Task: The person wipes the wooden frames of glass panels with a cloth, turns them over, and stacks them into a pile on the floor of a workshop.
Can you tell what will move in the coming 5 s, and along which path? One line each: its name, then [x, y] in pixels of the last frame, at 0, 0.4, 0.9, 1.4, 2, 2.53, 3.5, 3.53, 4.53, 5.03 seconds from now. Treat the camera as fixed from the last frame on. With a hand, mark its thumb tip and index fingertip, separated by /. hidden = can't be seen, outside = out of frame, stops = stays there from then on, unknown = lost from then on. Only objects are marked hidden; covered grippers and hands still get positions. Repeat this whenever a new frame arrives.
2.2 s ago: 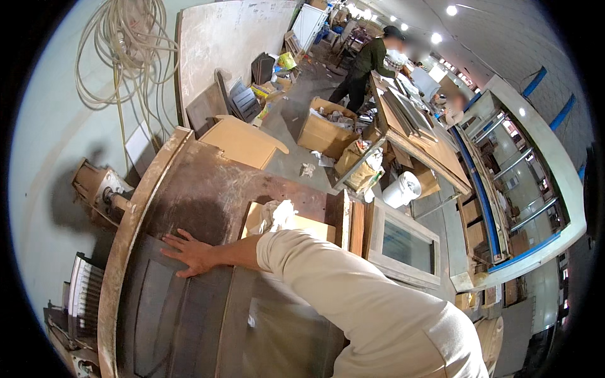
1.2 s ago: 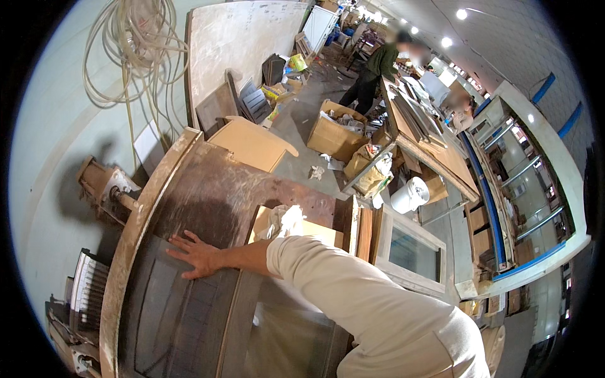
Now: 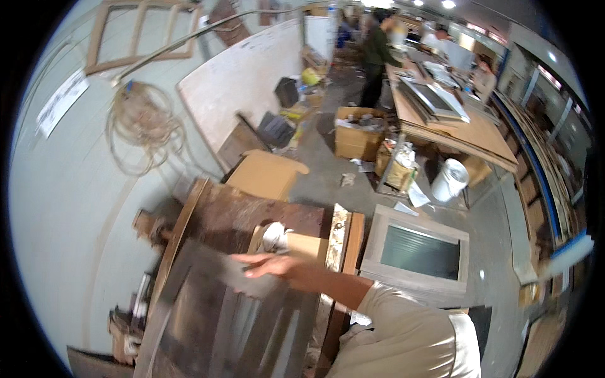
grey wood-framed glass panel: [230, 323] [237, 358] [249, 360] [258, 344] [259, 335] [259, 326] stops
grey wood-framed glass panel: [419, 253] [419, 253] [419, 253] [419, 253] [419, 253] [419, 253] [426, 264] [427, 264] [303, 222] [211, 289]
left hand: outside/[188, 376] outside outside outside outside [223, 362]/[230, 358] [217, 334]/[223, 328] [215, 334]/[222, 328] [192, 333]/[202, 328] [167, 353]/[172, 349]
right hand: [246, 274]/[232, 264] [294, 260]/[282, 253] [271, 272]/[271, 271] [287, 292]/[277, 277] [272, 298]/[276, 292] [395, 294]/[382, 311] [437, 287]/[432, 287] [440, 286]/[434, 285] [363, 292]/[313, 263] [244, 261]/[234, 258]

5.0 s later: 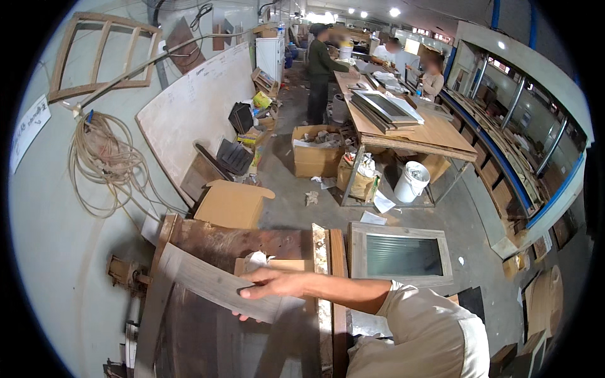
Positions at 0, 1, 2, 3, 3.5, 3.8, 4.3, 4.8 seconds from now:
grey wood-framed glass panel: [225, 333] [190, 353] [198, 351] [188, 363] [195, 377] [195, 375] stops
right hand: [245, 296]/[230, 295] [200, 334]/[205, 315] [211, 332]/[201, 315] [206, 330]/[201, 316] [207, 321]/[180, 304] [207, 316]/[180, 302] [206, 308]/[180, 295] [208, 314]/[180, 297]

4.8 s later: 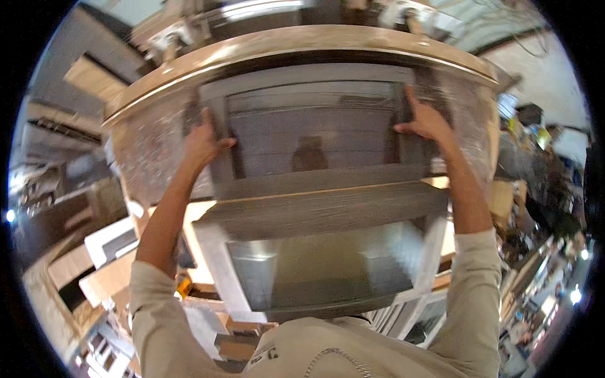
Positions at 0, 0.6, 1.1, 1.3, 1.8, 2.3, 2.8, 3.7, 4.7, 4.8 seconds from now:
grey wood-framed glass panel: [312, 129] [318, 128] [319, 124] [314, 125] [315, 123] [353, 107] [346, 305] [345, 263] [353, 274] [344, 271]
left hand: [233, 143]/[203, 110] [230, 139]/[204, 108] [237, 135]/[208, 104] [234, 140]/[203, 111] [235, 134]/[206, 104] [96, 189]/[110, 160] [187, 291]/[182, 270] [233, 277]/[204, 263] [237, 279]/[202, 270] [237, 279]/[207, 272]
right hand: [399, 131]/[411, 85] [397, 129]/[411, 90] [404, 128]/[418, 89] [400, 128]/[412, 87] [401, 127]/[415, 93] [513, 137]/[481, 118] [467, 282]/[475, 249] [420, 275]/[438, 250] [426, 288]/[437, 276] [408, 291]/[427, 277]

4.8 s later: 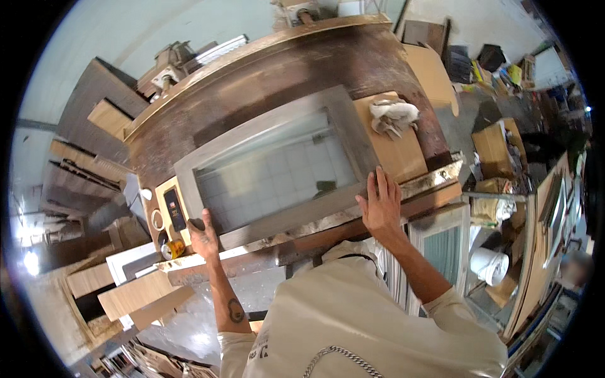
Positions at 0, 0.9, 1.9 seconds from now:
grey wood-framed glass panel: [441, 257] [441, 257] [432, 273]
left hand: [208, 211]/[191, 220] [197, 217]/[179, 215] [445, 234]/[432, 216]
right hand: [363, 198]/[374, 176] [375, 234]/[378, 231] [425, 322]/[426, 314]

